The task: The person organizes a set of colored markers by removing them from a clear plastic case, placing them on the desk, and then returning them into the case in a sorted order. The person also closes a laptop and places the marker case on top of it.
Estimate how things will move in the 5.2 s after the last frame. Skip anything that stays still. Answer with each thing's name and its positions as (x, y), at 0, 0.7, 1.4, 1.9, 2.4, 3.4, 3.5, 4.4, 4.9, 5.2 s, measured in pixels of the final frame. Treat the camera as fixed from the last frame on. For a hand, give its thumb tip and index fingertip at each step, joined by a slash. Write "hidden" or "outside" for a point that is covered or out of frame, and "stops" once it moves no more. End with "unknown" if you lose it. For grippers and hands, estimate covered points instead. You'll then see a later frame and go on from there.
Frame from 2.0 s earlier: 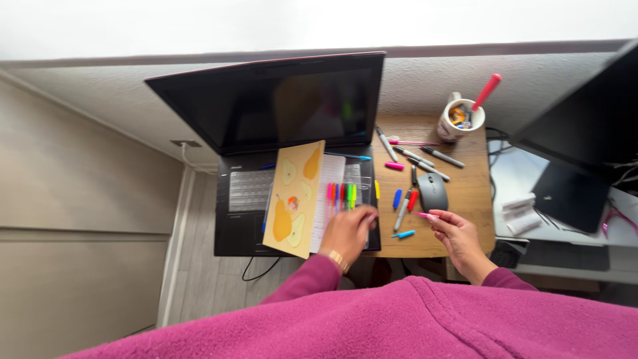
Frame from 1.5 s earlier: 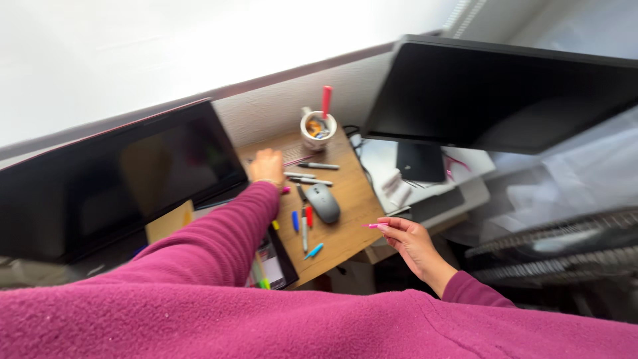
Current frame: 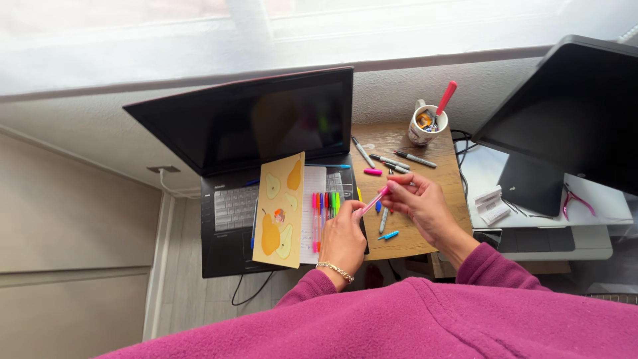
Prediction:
pink ballpoint pen: (370, 205) (335, 202) (322, 222) (312, 229) (312, 229) (312, 229) (312, 229) (312, 229) hidden hidden
pink pen cap: (384, 190) (350, 172) (341, 199) stops
dark blue ballpoint pen: (254, 225) (254, 225) (254, 225) hidden hidden (299, 193) (310, 189) (334, 191) (347, 198) (353, 198)
dark blue pen cap: (251, 182) (251, 182) (251, 182) (251, 182) (251, 182) hidden hidden (306, 172) (317, 180) (322, 182)
left hand: (359, 209)/(361, 208) (345, 261)/(326, 215) (345, 254)/(339, 218) (265, 203)/(263, 202) (249, 221)/(243, 218) (248, 186)/(241, 181) (248, 186)/(242, 181) (292, 162)/(305, 163) (300, 171)/(313, 175) (304, 171)/(314, 172)
right hand: (394, 183)/(388, 180) (346, 172)/(348, 162) (341, 205)/(344, 198) (361, 204)/(363, 196) (344, 235)/(343, 224) (296, 212)/(291, 209) (305, 209)/(298, 208) (353, 211)/(348, 209) (371, 213)/(365, 213) (374, 212)/(374, 209)

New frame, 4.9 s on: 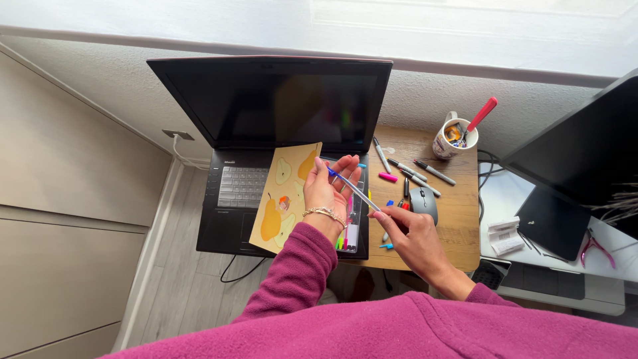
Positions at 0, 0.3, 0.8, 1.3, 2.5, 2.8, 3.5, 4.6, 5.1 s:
dark blue ballpoint pen: (358, 193) (364, 195) (375, 200) (377, 250) (344, 218) stops
dark blue pen cap: (330, 170) (335, 172) (350, 178) (360, 226) (350, 197) stops
light blue ballpoint pen: (361, 166) (361, 166) (361, 166) (361, 166) (361, 166) (348, 162) (388, 183) (395, 218) (385, 230)
light blue pen cap: (387, 246) (387, 246) (387, 246) (387, 246) (387, 246) (387, 246) (387, 246) (370, 197) (372, 213)
left hand: (315, 157)/(327, 164) (319, 157)/(329, 161) (336, 164)/(350, 168) (352, 209)/(359, 214) (349, 252)/(347, 215) (351, 253)/(348, 219) (371, 247)/(368, 231) (374, 195)/(375, 195) (378, 212)/(383, 215)
right hand: (379, 214)/(373, 213) (383, 213)/(383, 210) (385, 210)/(383, 207) (366, 239)/(365, 222) (350, 211)/(350, 192) (365, 166)/(364, 165) (404, 194)/(401, 187) (433, 238)/(430, 233) (411, 252)/(406, 245)

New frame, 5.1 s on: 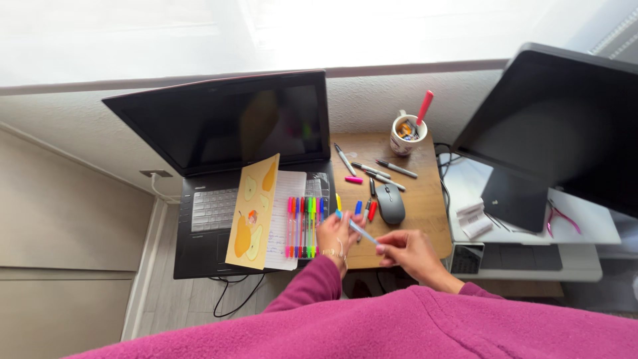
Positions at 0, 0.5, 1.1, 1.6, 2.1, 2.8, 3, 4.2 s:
light blue ballpoint pen: (360, 230) (342, 201) (331, 185) (327, 229) (328, 231) (330, 235) (332, 234) hidden
light blue pen cap: (340, 215) (343, 183) (332, 165) (323, 206) (327, 209) (329, 212) (330, 212) hidden
left hand: (345, 214)/(352, 216) (334, 235)/(311, 211) (320, 263)/(310, 228) (315, 265)/(308, 229) (315, 264)/(308, 230) (315, 266)/(310, 230) (319, 267)/(315, 231) (319, 252)/(301, 215)
right hand: (379, 246)/(375, 241) (340, 200)/(338, 172) (327, 174)/(329, 153) (322, 215)/(318, 196) (325, 214)/(325, 201) (330, 205)/(329, 204) (328, 205)/(335, 197) (335, 205)/(331, 204)

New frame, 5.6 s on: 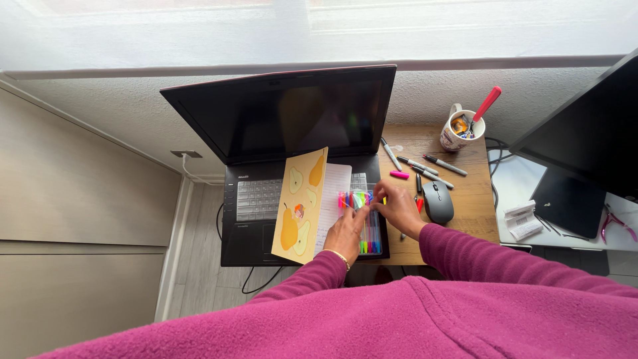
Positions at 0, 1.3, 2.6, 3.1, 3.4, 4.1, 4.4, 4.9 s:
left hand: (357, 236)/(363, 210) (354, 218)/(354, 214) (351, 230)/(358, 225) (353, 227)/(345, 224) (335, 211)/(332, 208) (344, 217)/(336, 211) (351, 215)/(347, 211) (353, 210)/(352, 208)
right hand: (372, 205)/(377, 195) (366, 218)/(358, 212) (364, 234)/(363, 227) (369, 231)/(370, 224) (378, 216)/(390, 207) (380, 222)/(382, 220) (379, 212)/(379, 217) (378, 212)/(376, 208)

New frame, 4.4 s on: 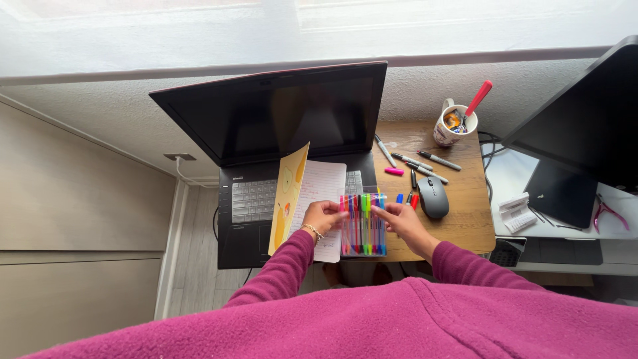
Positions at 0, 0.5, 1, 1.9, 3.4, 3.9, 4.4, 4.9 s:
yellow pear-print notebook: (304, 204) (304, 204) (304, 204) (304, 204) (304, 215) (305, 220) (322, 212) (352, 213)
clear plastic pen case: (363, 224) (365, 225) (369, 209) (373, 204) (389, 216) (377, 220) (319, 213) (341, 218)
left hand: (347, 215)/(343, 211) (348, 209)/(347, 207) (344, 200)/(334, 192) (351, 189)/(346, 178) (309, 222)/(273, 198) (282, 218)/(275, 213) (296, 209)/(296, 206) (334, 219)/(328, 205)
right hand: (374, 210)/(374, 216) (374, 211)/(371, 207) (379, 202)/(375, 196) (393, 212)/(382, 203) (406, 224)/(399, 215) (393, 226)/(386, 218) (331, 215)/(332, 213) (358, 224)/(375, 198)

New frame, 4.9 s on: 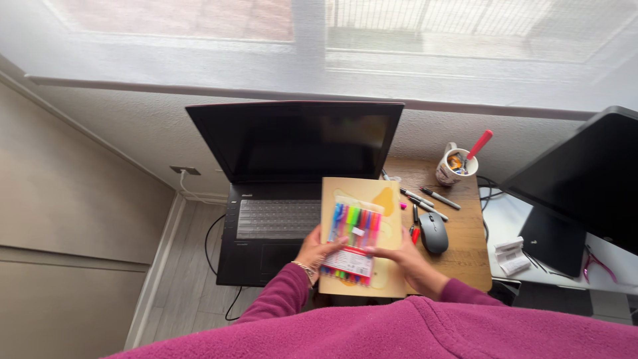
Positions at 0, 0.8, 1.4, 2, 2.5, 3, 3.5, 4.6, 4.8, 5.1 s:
black laptop: (299, 187) (304, 188) (308, 216) (296, 225) (297, 229) (305, 232) (310, 232) (323, 204) stops
yellow pear-print notebook: (362, 236) (436, 246) (474, 239) (468, 241) (429, 244) (376, 242) (387, 228) (303, 207) (273, 197) (267, 198)
clear plastic pen case: (352, 240) (433, 256) (467, 251) (461, 252) (429, 256) (375, 252) (384, 237) (302, 212) (272, 201) (267, 201)
left hand: (345, 241)/(338, 226) (304, 95)/(297, 99) (306, 157)/(296, 155) (294, 259)/(305, 215) (311, 290)/(308, 237) (242, 222)/(220, 223) (244, 211)/(235, 215) (251, 208)/(235, 194) (262, 213)/(241, 192) (264, 216)/(240, 195)
right hand: (370, 248)/(385, 223) (451, 267)/(443, 269) (488, 262)/(483, 259) (477, 261)/(475, 257) (444, 265)/(438, 265) (387, 255)/(383, 249) (391, 245)/(388, 236) (309, 213)/(310, 209) (279, 204)/(285, 204) (279, 201)/(305, 222)

